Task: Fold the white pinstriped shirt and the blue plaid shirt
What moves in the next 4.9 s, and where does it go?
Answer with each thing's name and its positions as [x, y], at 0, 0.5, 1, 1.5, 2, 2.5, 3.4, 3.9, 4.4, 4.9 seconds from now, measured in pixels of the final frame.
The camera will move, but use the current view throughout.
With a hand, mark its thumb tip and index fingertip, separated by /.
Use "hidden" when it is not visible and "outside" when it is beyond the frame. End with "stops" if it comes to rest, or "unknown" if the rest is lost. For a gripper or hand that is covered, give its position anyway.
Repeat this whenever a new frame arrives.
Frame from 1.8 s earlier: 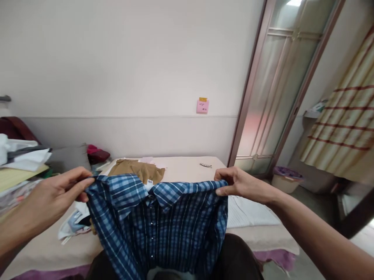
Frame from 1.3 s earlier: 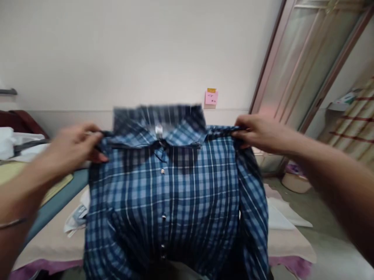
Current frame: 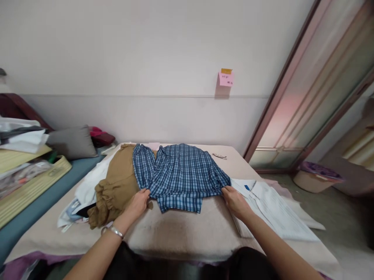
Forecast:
blue plaid shirt: [182, 174] [183, 188] [184, 185] [192, 184] [192, 184] [191, 185] [191, 186] [188, 184] [187, 183] [186, 186]
brown drawstring trousers: [116, 185] [116, 185] [116, 185] [116, 185] [136, 161] [131, 166] [124, 166] stops
left hand: [146, 196]/[148, 200] [145, 214]/[147, 216] [143, 171]/[141, 171] [161, 170]/[162, 171] [148, 169]/[152, 164] [146, 162]/[146, 162] [169, 164]/[169, 163] unknown
right hand: [225, 193]/[223, 197] [232, 215]/[225, 217] [180, 207]/[178, 208] [182, 207]/[178, 207] [181, 205]/[178, 206] [181, 206]/[177, 206] [181, 206]/[178, 206] [181, 205]/[177, 205] [182, 206]/[177, 205] [183, 211]/[178, 207]

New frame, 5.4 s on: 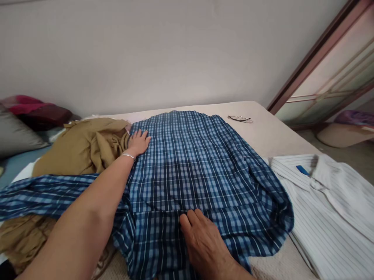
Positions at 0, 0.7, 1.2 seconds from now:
left hand: [149, 136]/[147, 132] [162, 184]/[153, 169] [191, 266]/[186, 261]
right hand: [195, 236]/[184, 230] [189, 221]/[187, 222] [212, 218]/[211, 215]

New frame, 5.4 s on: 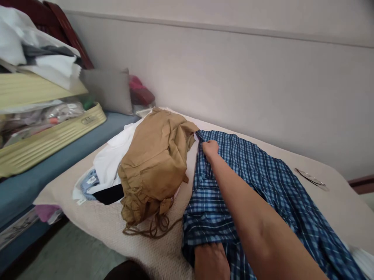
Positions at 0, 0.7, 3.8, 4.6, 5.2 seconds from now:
blue plaid shirt: [251, 198] [254, 202] [266, 225] [269, 226] [270, 230]
left hand: [216, 251]/[217, 250] [233, 259]/[231, 245] [194, 254]/[197, 241] [187, 249]/[192, 245] [190, 241]/[194, 233]
right hand: [205, 145]/[204, 146] [221, 151]/[222, 152] [243, 269]/[235, 256] [259, 259]/[249, 254] [256, 261]/[249, 259]

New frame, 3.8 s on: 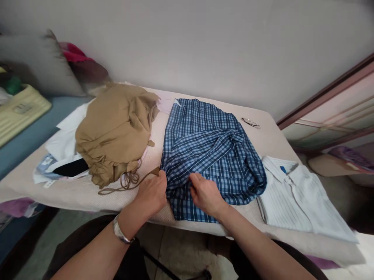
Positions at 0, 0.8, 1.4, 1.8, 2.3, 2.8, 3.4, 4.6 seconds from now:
blue plaid shirt: [207, 156] [210, 156] [211, 158] [212, 152] [209, 144] [210, 149] [208, 151] [211, 154]
left hand: [159, 188]/[162, 181] [153, 187]/[158, 184] [157, 183]/[161, 178] [158, 183]/[165, 176] [159, 179]/[164, 180] [156, 175]/[159, 171] [159, 180]/[162, 180] [160, 177]/[166, 172]
right hand: [195, 187]/[190, 182] [206, 179]/[201, 179] [204, 180]/[200, 181] [185, 118]/[188, 120] [181, 110]/[183, 107] [173, 114]/[176, 112] [196, 184]/[188, 184] [199, 186]/[196, 188]

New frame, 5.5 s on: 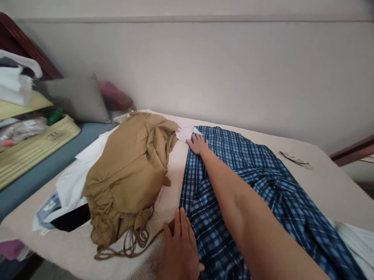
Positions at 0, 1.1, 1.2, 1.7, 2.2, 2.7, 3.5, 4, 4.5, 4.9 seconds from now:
blue plaid shirt: [251, 194] [236, 215] [236, 216] [236, 219] [236, 212] [241, 208] [240, 199] [238, 197] [243, 197] [245, 219]
left hand: [196, 263]/[189, 220] outside/[199, 244] outside/[200, 244] [190, 279]/[198, 279] outside/[202, 259] outside/[199, 259] [195, 269]/[200, 258] [198, 270]/[201, 259] unknown
right hand: [188, 139]/[193, 135] [287, 170]/[283, 175] [289, 167]/[286, 173] [253, 149]/[251, 149] [207, 141]/[207, 138] [202, 137]/[206, 139] [213, 137]/[214, 138] [200, 141]/[202, 141] [197, 142]/[198, 140] [196, 159]/[198, 148]

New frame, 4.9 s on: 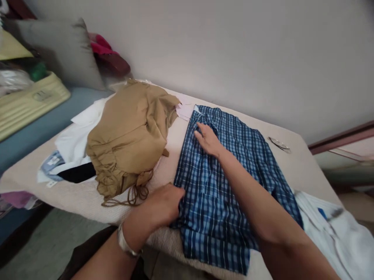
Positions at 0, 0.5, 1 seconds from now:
blue plaid shirt: [231, 183] [236, 181] [243, 183]
left hand: [173, 202]/[180, 203] [176, 205]/[181, 213] [186, 181]/[187, 180]
right hand: [196, 134]/[198, 124] [203, 220]/[192, 201] [203, 231]/[199, 207]

